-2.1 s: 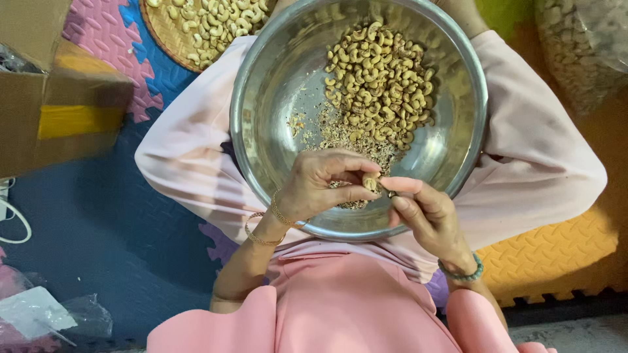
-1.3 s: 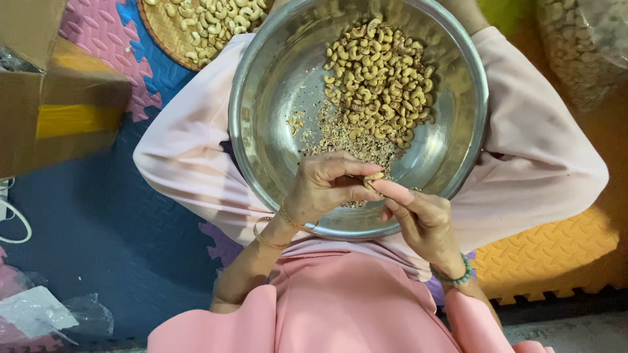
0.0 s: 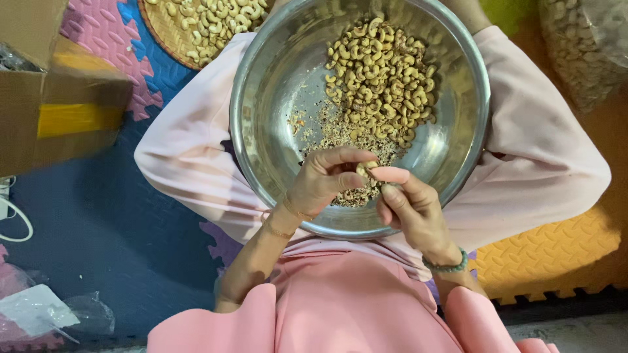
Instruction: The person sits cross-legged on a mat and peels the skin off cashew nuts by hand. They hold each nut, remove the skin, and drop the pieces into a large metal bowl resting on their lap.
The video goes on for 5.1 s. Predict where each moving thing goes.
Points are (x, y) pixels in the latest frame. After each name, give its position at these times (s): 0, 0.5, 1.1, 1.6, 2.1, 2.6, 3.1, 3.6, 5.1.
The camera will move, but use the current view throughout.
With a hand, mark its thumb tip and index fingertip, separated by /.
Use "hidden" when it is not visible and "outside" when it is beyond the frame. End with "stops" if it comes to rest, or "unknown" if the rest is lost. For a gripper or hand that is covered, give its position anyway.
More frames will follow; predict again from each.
cashew nut: (366, 168) (360, 162) (364, 161) (366, 162) (369, 164) (365, 163) (365, 166) (367, 168) (361, 180)
left hand: (365, 183)/(370, 157) (353, 166)/(358, 143) (355, 161)/(362, 145) (357, 161)/(364, 146) (360, 163)/(366, 150) (355, 161)/(363, 150) (355, 165)/(364, 153) (356, 169)/(364, 156) (354, 173)/(363, 164)
right hand: (389, 188)/(373, 172) (390, 189)/(380, 167) (382, 192)/(370, 165) (380, 190)/(370, 165) (379, 189)/(371, 167) (380, 190)/(368, 170) (377, 191)/(365, 169) (379, 193)/(365, 174) (378, 199)/(371, 166)

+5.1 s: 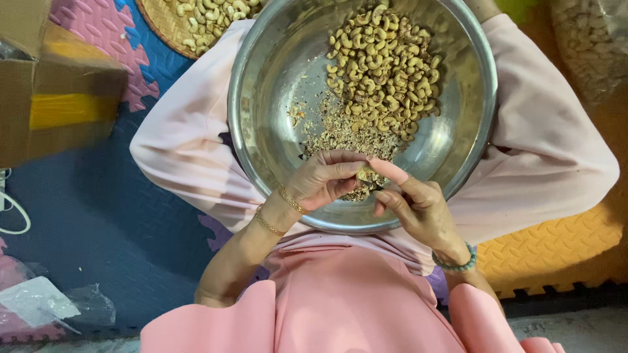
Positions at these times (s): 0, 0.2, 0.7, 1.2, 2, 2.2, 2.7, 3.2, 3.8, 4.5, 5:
cashew nut: (363, 174) (362, 173) (362, 174) (362, 171) (363, 156) (363, 154) (367, 158) (367, 157) (365, 155) stops
small dark-handled peeling knife: (381, 190) (379, 187) (379, 181) (382, 181) (384, 174) (384, 174) (393, 177) (386, 177) (382, 173) (383, 171) hidden
left hand: (355, 167)/(364, 158) (355, 167)/(363, 157) (354, 165)/(363, 156) (356, 163)/(364, 153) (353, 151)/(365, 143) (361, 159)/(366, 141) (363, 162)/(361, 148) (359, 159)/(367, 150) stops
right hand: (380, 193)/(374, 160) (379, 192)/(371, 162) (377, 185)/(370, 159) (380, 186)/(373, 157) (386, 178)/(375, 153) (386, 179)/(375, 152) (395, 181)/(383, 153) (387, 182)/(377, 156) (384, 179)/(375, 152) (385, 176)/(377, 151) (380, 171)/(370, 147)

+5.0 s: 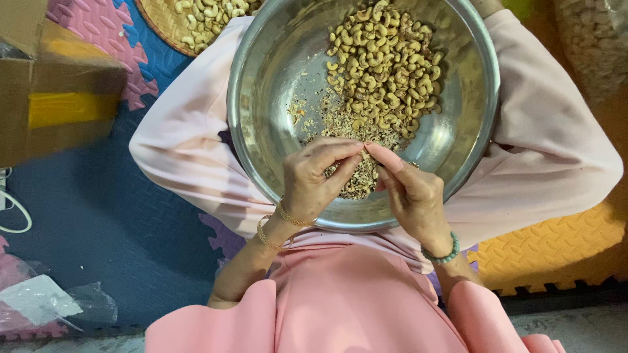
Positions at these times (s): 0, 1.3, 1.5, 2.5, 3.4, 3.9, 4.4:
small dark-handled peeling knife: hidden (384, 169) (386, 171) (406, 176) (417, 190) (417, 188) (410, 185)
left hand: (359, 154)/(365, 145) (359, 152)/(365, 143) (360, 152)/(367, 144) (363, 154)/(364, 134) (234, 16)/(196, 2) (339, 70)/(340, 74) (322, 95)/(321, 90)
right hand: (381, 170)/(370, 145) (384, 175)/(376, 147) (385, 176)/(375, 149) (406, 156)/(395, 127) (413, 163)/(404, 145) (414, 161)/(406, 144) (407, 159)/(397, 142)

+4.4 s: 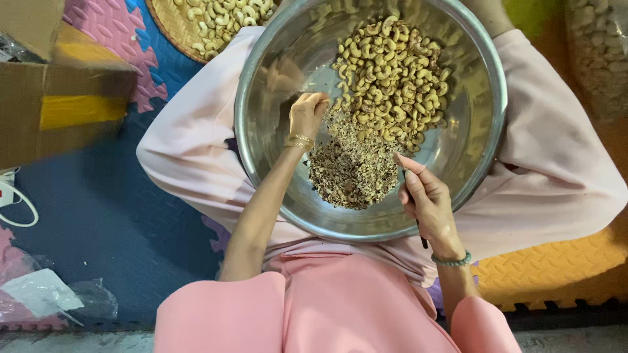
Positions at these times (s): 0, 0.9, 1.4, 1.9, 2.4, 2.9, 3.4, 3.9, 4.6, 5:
cashew nut: hidden (379, 157) (383, 162) (387, 166) (386, 169) stops
small dark-handled peeling knife: (413, 200) (399, 181) (400, 182) (403, 185) (401, 184) (402, 188) (398, 184) stops
left hand: (328, 103)/(327, 98) (373, 169)/(380, 141) (375, 169)/(385, 145) (377, 170)/(386, 152) (377, 172)/(387, 153) stops
right hand: (411, 174)/(402, 156) (397, 185)/(391, 155) (400, 188)/(395, 156) (401, 190)/(396, 157) (402, 190)/(395, 160) (402, 194)/(398, 161) (400, 185)/(393, 159) stops

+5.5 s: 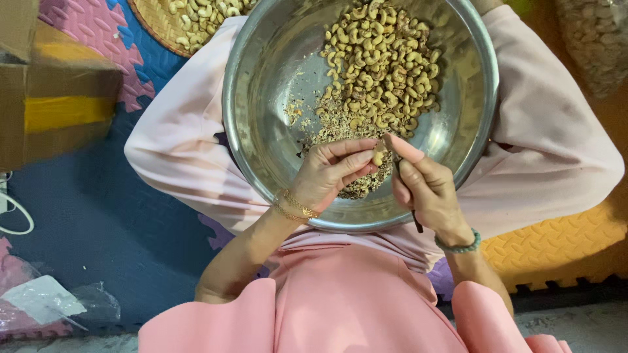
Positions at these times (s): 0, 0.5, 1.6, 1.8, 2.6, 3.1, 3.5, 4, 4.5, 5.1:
cashew nut: (378, 156) (376, 152) (372, 149) (372, 148) (373, 145) (370, 145) (372, 152) (377, 154) (378, 161) (378, 161)
small dark-handled peeling knife: (405, 186) (393, 168) (385, 171) (385, 170) (388, 167) (390, 165) (391, 164) (393, 163) (397, 170) (395, 175)
right hand: (406, 166)/(395, 137) (395, 172)/(387, 142) (386, 178)/(382, 145) (385, 178)/(380, 147) (387, 174)/(383, 141) (390, 170)/(371, 152) (389, 164)/(377, 140) (395, 169)/(383, 141) (400, 174)/(389, 147) (398, 180)/(393, 151)

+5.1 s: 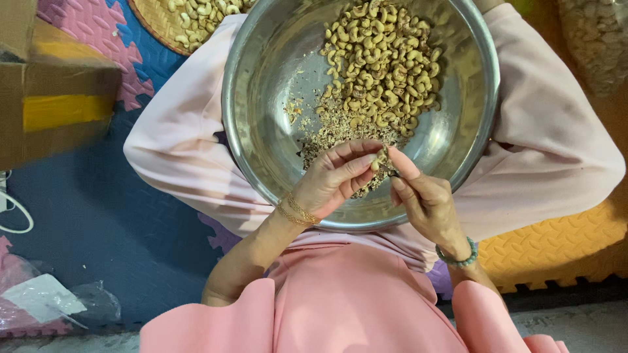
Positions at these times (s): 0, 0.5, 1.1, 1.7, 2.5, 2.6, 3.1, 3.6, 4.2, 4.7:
small dark-handled peeling knife: (394, 175) (393, 173) (392, 172) (394, 171) (397, 170) (397, 169) (399, 171) (414, 175) (417, 180) (398, 160)
right hand: (398, 180)/(393, 150) (397, 168)/(377, 145) (394, 180)/(388, 151) (403, 173)/(378, 146) (398, 173)/(385, 149) (399, 173)/(386, 148) (400, 170)/(385, 148) (379, 168)/(383, 158) (392, 158)/(393, 158) (400, 157)/(385, 133)

